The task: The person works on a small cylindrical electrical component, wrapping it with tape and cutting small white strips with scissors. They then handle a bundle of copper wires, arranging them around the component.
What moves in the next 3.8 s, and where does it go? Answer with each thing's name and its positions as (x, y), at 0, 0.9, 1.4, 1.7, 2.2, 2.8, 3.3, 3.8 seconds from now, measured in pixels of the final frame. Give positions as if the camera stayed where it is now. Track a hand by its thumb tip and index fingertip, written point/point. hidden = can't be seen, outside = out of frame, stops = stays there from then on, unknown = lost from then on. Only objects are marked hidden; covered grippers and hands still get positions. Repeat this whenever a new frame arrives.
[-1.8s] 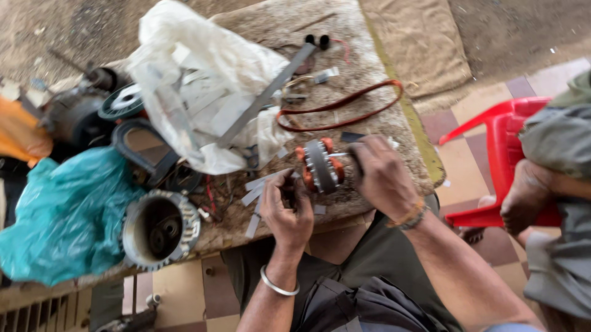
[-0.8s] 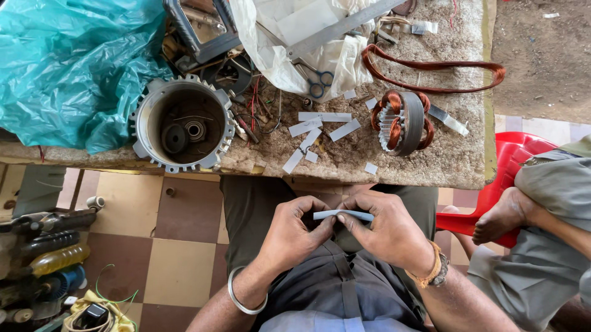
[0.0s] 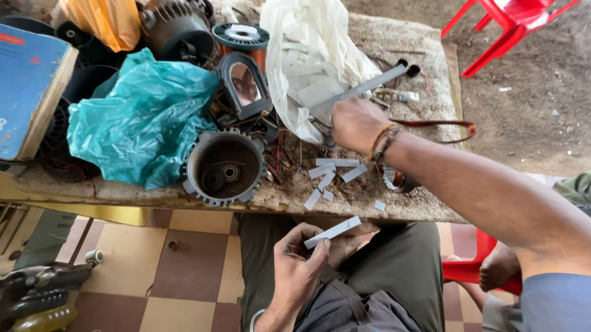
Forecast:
blue-handled scissors: (327, 135) (378, 104) (349, 241) (353, 250) (353, 265) (361, 258) stops
white insulation strip: (332, 232) (331, 230) (345, 225) (364, 235) (355, 221) (351, 209) stops
left hand: (328, 240)/(326, 243) (327, 239)/(326, 238) (338, 233)/(337, 231) (359, 242)/(360, 237) (349, 231)/(350, 228) (344, 217)/(343, 216) (345, 212)/(344, 216) (346, 211)/(346, 214)
right hand: (343, 128)/(350, 135) (414, 122)/(430, 117) (364, 266)/(361, 268) (362, 275)/(360, 277) (359, 294)/(359, 297) (372, 295)/(372, 296) (370, 294)/(379, 294) (372, 291)/(382, 295)

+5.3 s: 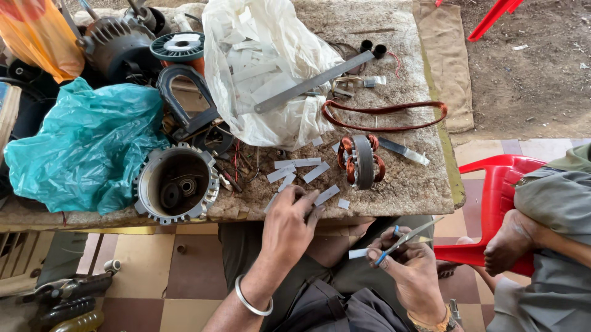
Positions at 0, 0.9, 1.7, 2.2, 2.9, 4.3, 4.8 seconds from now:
blue-handled scissors: (402, 241) (397, 231) (382, 240) (366, 240) (363, 236) (341, 253) (340, 250)
white insulation strip: (326, 195) (352, 246) (350, 240) (349, 244) (345, 245) (311, 213) (314, 217)
left hand: (320, 208)/(316, 192) (332, 256)/(340, 248) (332, 244)/(336, 242) (336, 250)/(339, 242) (333, 252)/(337, 244) (297, 221)/(299, 217) (300, 223)/(302, 221)
right hand: (374, 254)/(383, 237) (375, 247)/(378, 233) (370, 249)/(383, 231) (362, 251)/(372, 232) (357, 251)/(368, 230) (346, 286)/(356, 288) (345, 285)/(352, 284)

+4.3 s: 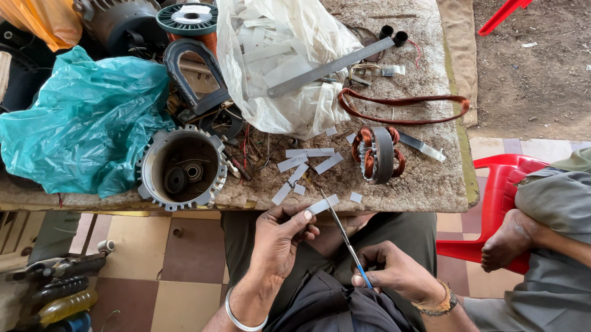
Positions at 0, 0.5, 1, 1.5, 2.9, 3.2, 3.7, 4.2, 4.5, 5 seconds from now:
blue-handled scissors: (350, 247) (348, 244) (347, 243) (346, 243) (370, 225) (362, 223) (364, 233) (375, 234) (358, 244) (411, 220)
white insulation strip: (322, 205) (325, 209) (324, 206) (324, 206) (334, 251) (341, 249) (342, 242) (346, 240) (344, 246) (379, 222)
left hand: (306, 212)/(308, 208) (309, 215)/(311, 213) (307, 213)/(310, 210) (308, 213)/(310, 210) (322, 250)/(324, 248) (331, 248)/(332, 245) (331, 242)/(332, 239) (338, 244)/(343, 247) (340, 248)/(340, 255) (322, 221)/(317, 216)
right hand: (354, 281)/(363, 282) (353, 279)/(359, 278) (351, 279)/(357, 278) (350, 278)/(356, 278) (357, 261)/(354, 242) (352, 240)/(356, 219) (354, 251)/(362, 222) (359, 250)/(369, 220) (357, 258)/(366, 226) (397, 228)/(410, 209)

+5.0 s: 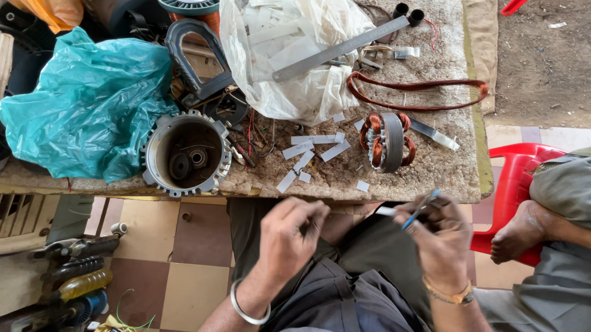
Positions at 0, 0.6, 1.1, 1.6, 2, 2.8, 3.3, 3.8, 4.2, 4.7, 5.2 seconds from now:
blue-handled scissors: (420, 210) (463, 171) (464, 163) (471, 164) (466, 162) (388, 219) (361, 223) (365, 223) (375, 219) (419, 231) (418, 229)
white insulation strip: (386, 211) (427, 183) (429, 175) (429, 180) (426, 181) (423, 190) stops
white insulation strip: (335, 150) (337, 149) (322, 165) (308, 154) stops
white insulation strip: (286, 182) (286, 182) (286, 182) (286, 182) (286, 182) (350, 208) (362, 216) (362, 216) (365, 216) (377, 229) (378, 236)
left hand: (327, 209)/(322, 204) (323, 160)/(322, 151) (314, 181)/(319, 186) (300, 170)/(285, 155) (282, 199)/(285, 180) (328, 224)/(331, 218) (342, 237)/(345, 227) (343, 236)/(345, 227) (341, 233)/(342, 226) (342, 235)/(344, 232) (344, 242)/(348, 239)
right hand: (405, 218)/(419, 198) (441, 193)/(462, 182) (445, 186)/(464, 174) (445, 191)/(465, 179) (449, 189)/(466, 176) (379, 235)/(391, 213) (368, 232)/(383, 209) (366, 231)/(384, 212) (373, 228)/(391, 209) (375, 257)/(388, 216) (370, 249)/(382, 215)

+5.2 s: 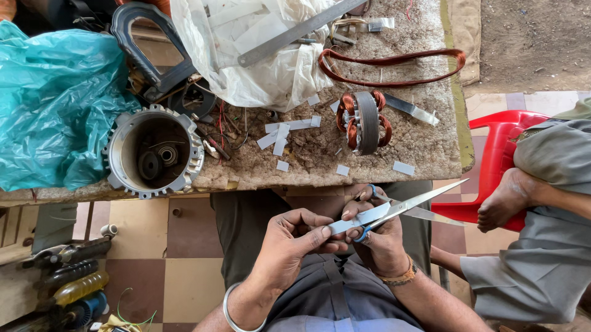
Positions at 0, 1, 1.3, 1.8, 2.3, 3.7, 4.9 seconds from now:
blue-handled scissors: (399, 208) (343, 238) (333, 226) (330, 218) (351, 198) (434, 133) (347, 192)
white insulation strip: (360, 219) (315, 176) (318, 183) (313, 180) (301, 154) (308, 174) (348, 207)
short white insulation piece: hidden hidden hidden hidden (315, 206) (420, 160) (422, 140)
left hand: (325, 228)/(330, 224) (289, 194)/(287, 190) (294, 198)/(292, 196) (294, 195)/(290, 194) (302, 212)/(300, 209) (295, 188)/(292, 175) (336, 220)/(342, 212)
right hand: (352, 232)/(363, 196) (348, 286)/(354, 272) (335, 264)/(343, 257) (333, 256)/(343, 247) (335, 240)/(335, 221) (437, 163)/(475, 141) (356, 219)/(374, 187)

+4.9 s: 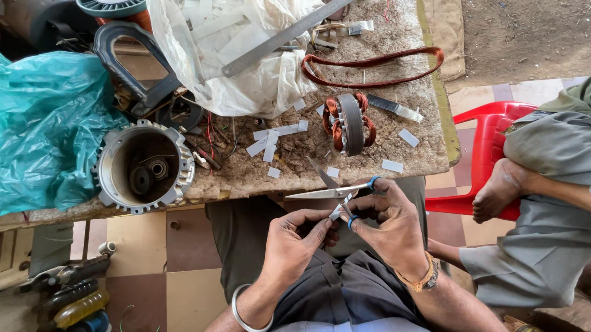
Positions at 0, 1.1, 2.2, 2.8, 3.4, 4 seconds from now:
blue-handled scissors: (338, 193) (361, 196) (337, 234) (324, 226) (320, 219) (328, 194)
white insulation strip: (340, 208) (342, 220) (291, 187) (291, 190) (289, 187) (303, 217)
left hand: (329, 222)/(335, 214) (323, 221)/(322, 226) (277, 199)/(279, 195) (275, 200)/(276, 199) (272, 198)/(274, 197) (292, 222)/(294, 220)
right hand: (349, 219)/(364, 186) (345, 228)/(348, 189) (341, 276)/(348, 265) (332, 263)/(337, 254) (325, 253)/(341, 246) (317, 214)/(324, 186)

